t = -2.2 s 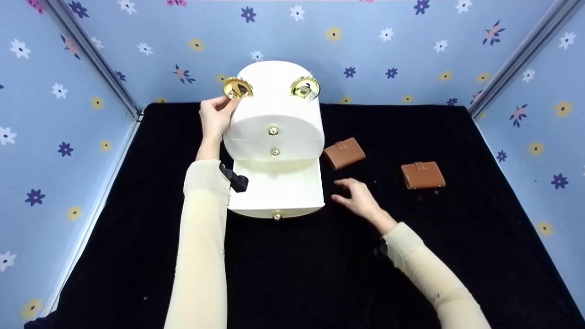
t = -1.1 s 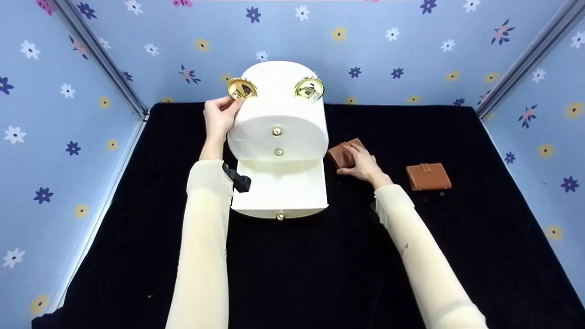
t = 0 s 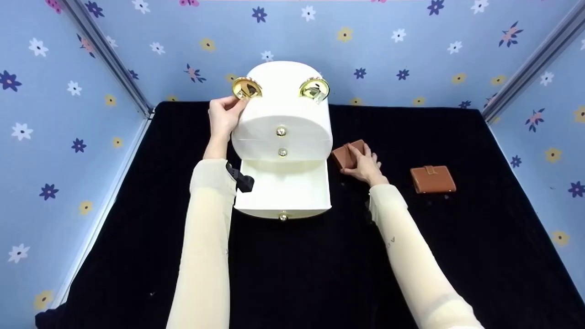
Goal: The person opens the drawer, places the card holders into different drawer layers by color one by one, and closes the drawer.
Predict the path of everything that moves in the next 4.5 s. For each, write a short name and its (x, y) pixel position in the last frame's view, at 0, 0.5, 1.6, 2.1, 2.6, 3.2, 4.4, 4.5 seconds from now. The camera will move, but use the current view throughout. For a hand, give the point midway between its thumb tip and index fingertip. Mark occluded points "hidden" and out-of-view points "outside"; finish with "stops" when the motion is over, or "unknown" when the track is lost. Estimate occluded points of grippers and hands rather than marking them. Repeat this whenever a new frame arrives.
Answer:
brown leather card holder: (351, 154) (351, 158) (354, 169) (357, 174) (354, 175) (333, 181) (299, 189) (296, 193)
right hand: (338, 153) (338, 156) (344, 165) (351, 169) (349, 173) (330, 179) (287, 184) (288, 183)

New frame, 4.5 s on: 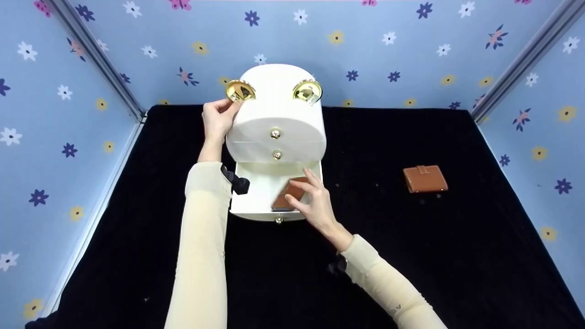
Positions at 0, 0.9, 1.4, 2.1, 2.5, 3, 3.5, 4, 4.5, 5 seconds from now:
right hand: (283, 184) (314, 184) (340, 186) (372, 182) (389, 175) (401, 169) (407, 168) stops

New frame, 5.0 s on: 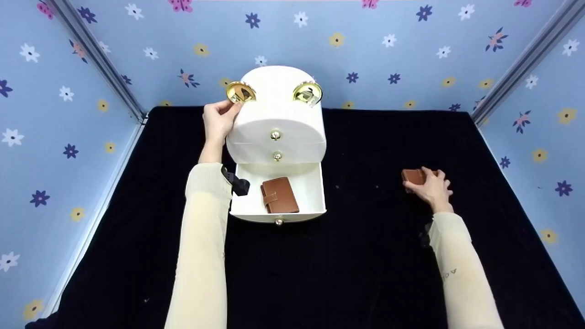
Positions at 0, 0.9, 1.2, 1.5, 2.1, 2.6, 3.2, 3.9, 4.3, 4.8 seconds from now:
brown leather card holder: (423, 181) (402, 179) (388, 179) (375, 181) (345, 184) (322, 187) (297, 186) (283, 196) stops
right hand: (407, 170) (388, 169) (374, 171) (361, 173) (332, 178) (309, 179) (285, 178) (274, 181) (273, 186) (269, 202)

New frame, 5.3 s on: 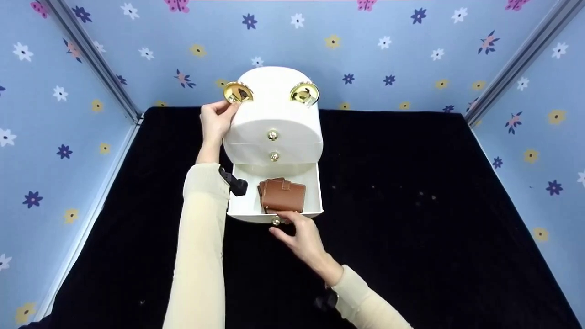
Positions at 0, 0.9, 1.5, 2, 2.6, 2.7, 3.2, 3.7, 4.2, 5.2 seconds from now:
white drawer with gold knob: (275, 195) (275, 195) (275, 194) (274, 191) (275, 185) (275, 184) (275, 179) (275, 175) (275, 172) (275, 170)
right hand: (267, 217) (268, 224) (267, 220) (265, 215) (268, 203) (268, 202) (269, 192) (268, 183) (268, 178) (269, 175)

